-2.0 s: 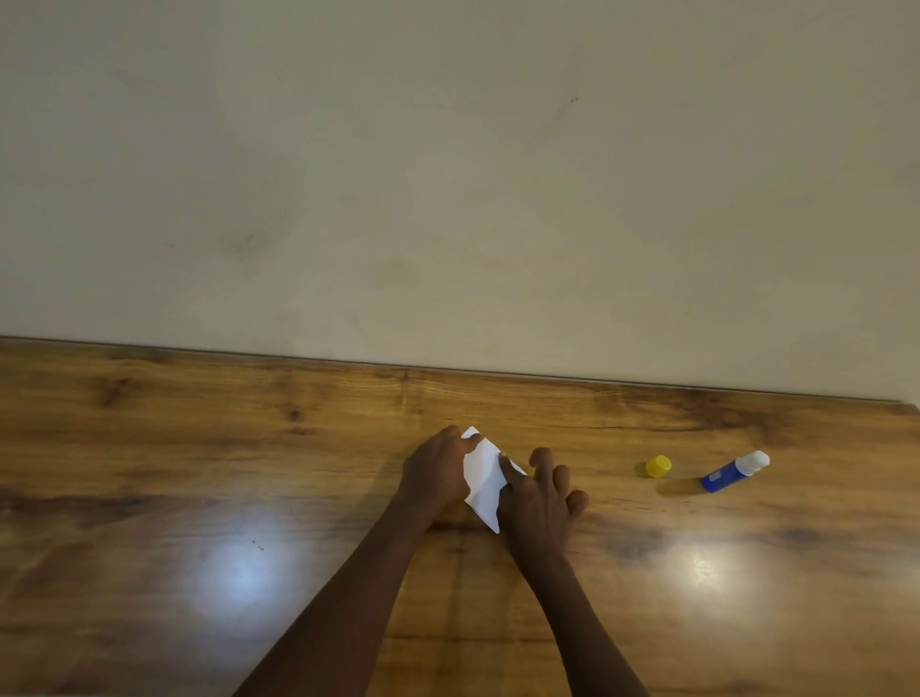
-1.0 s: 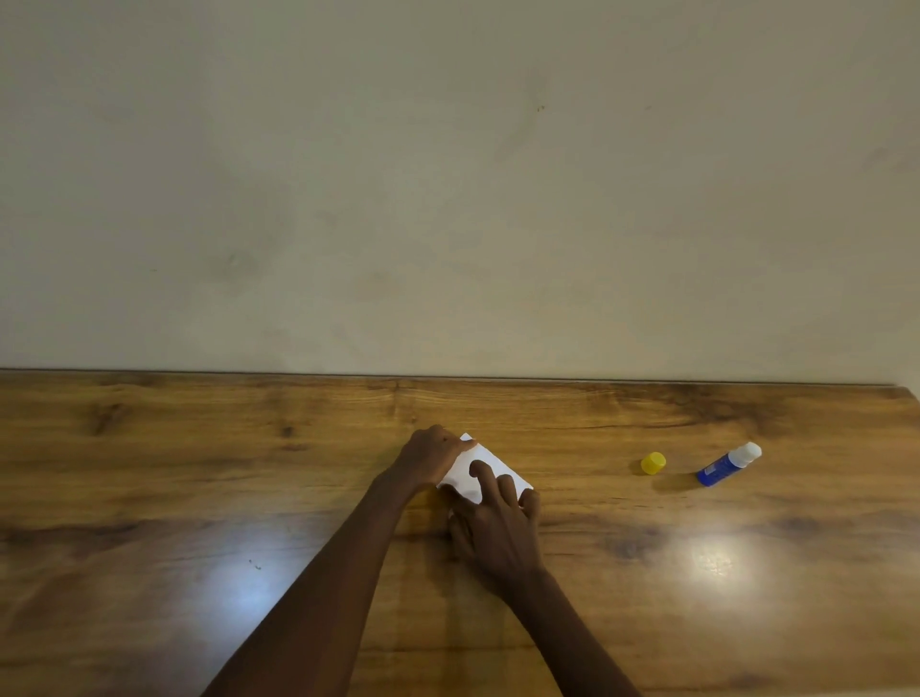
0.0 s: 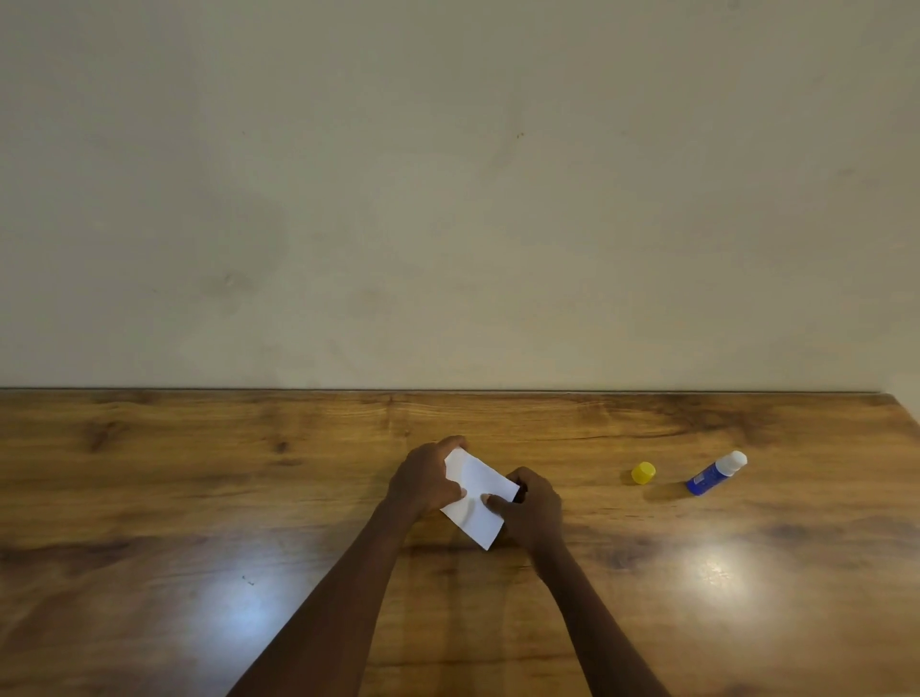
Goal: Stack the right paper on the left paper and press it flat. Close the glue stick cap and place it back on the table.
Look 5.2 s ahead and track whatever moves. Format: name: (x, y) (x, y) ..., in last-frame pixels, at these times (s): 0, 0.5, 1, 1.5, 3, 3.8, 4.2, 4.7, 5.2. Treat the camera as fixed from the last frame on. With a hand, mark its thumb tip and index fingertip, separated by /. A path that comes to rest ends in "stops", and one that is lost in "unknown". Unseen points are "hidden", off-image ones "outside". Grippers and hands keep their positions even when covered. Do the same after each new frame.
white paper stack: (476, 497) (483, 463) (458, 489) (497, 513) (490, 512) (490, 512) hidden hidden hidden
blue glue stick: (716, 473) (716, 473) (716, 473) (716, 473) (713, 383) outside outside outside outside
yellow glue stick cap: (643, 473) (643, 473) (643, 473) (643, 473) (614, 346) outside outside hidden hidden
left hand: (466, 487)/(461, 437) (433, 455)/(418, 444) (436, 481)/(418, 467) (498, 471)/(473, 442) (630, 350)/(634, 347) outside outside unknown
right hand: (481, 493)/(500, 488) (499, 473)/(506, 468) (472, 501)/(481, 491) (528, 538)/(530, 510) (697, 376)/(695, 373) outside outside outside outside

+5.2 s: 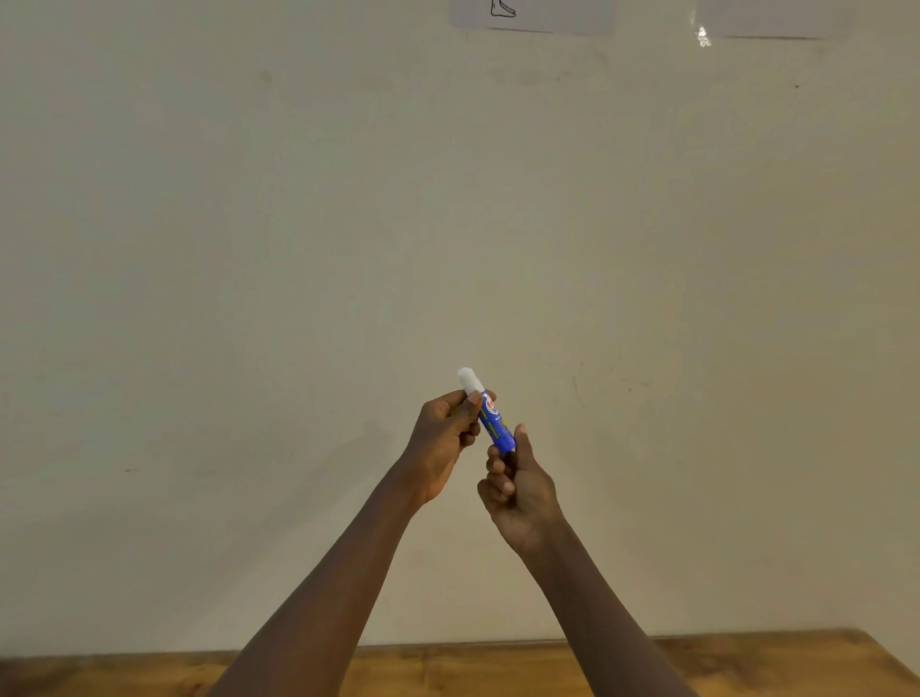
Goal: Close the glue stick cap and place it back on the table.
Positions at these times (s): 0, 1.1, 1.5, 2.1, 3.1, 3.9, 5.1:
blue glue stick: (490, 414) (491, 400) (504, 401) (499, 401) (496, 406) (498, 402) (489, 418)
left hand: (479, 392)/(501, 398) (482, 376)/(505, 383) (492, 376)/(515, 381) (485, 375)/(509, 383) (483, 382)/(505, 387) (482, 375)/(507, 378) (457, 365)/(486, 354)
right hand: (515, 425)/(484, 448) (512, 420)/(498, 423) (519, 424)/(512, 422) (527, 412)/(486, 429) (524, 417)/(499, 438) (515, 417)/(498, 420) (501, 442)/(503, 432)

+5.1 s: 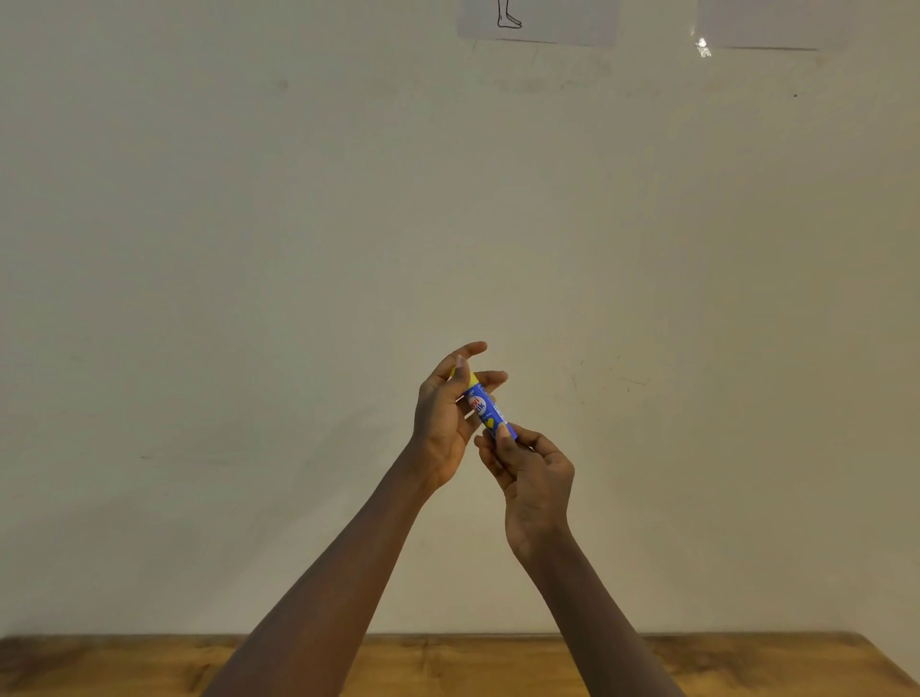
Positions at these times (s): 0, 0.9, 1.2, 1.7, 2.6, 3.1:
blue glue stick: (487, 410) (509, 442) (515, 496) (574, 639) (575, 690) (576, 691)
yellow glue stick cap: (464, 377) (497, 408) (515, 455) (577, 614) (579, 669) (579, 670)
left hand: (458, 359)/(485, 349) (507, 397)/(519, 367) (528, 458)/(508, 422) (468, 654)/(448, 597) outside/(451, 654) outside
right hand: (498, 432)/(500, 424) (493, 445)/(494, 442) (509, 493)/(515, 487) (570, 639)/(576, 635) outside/(581, 683) outside/(583, 678)

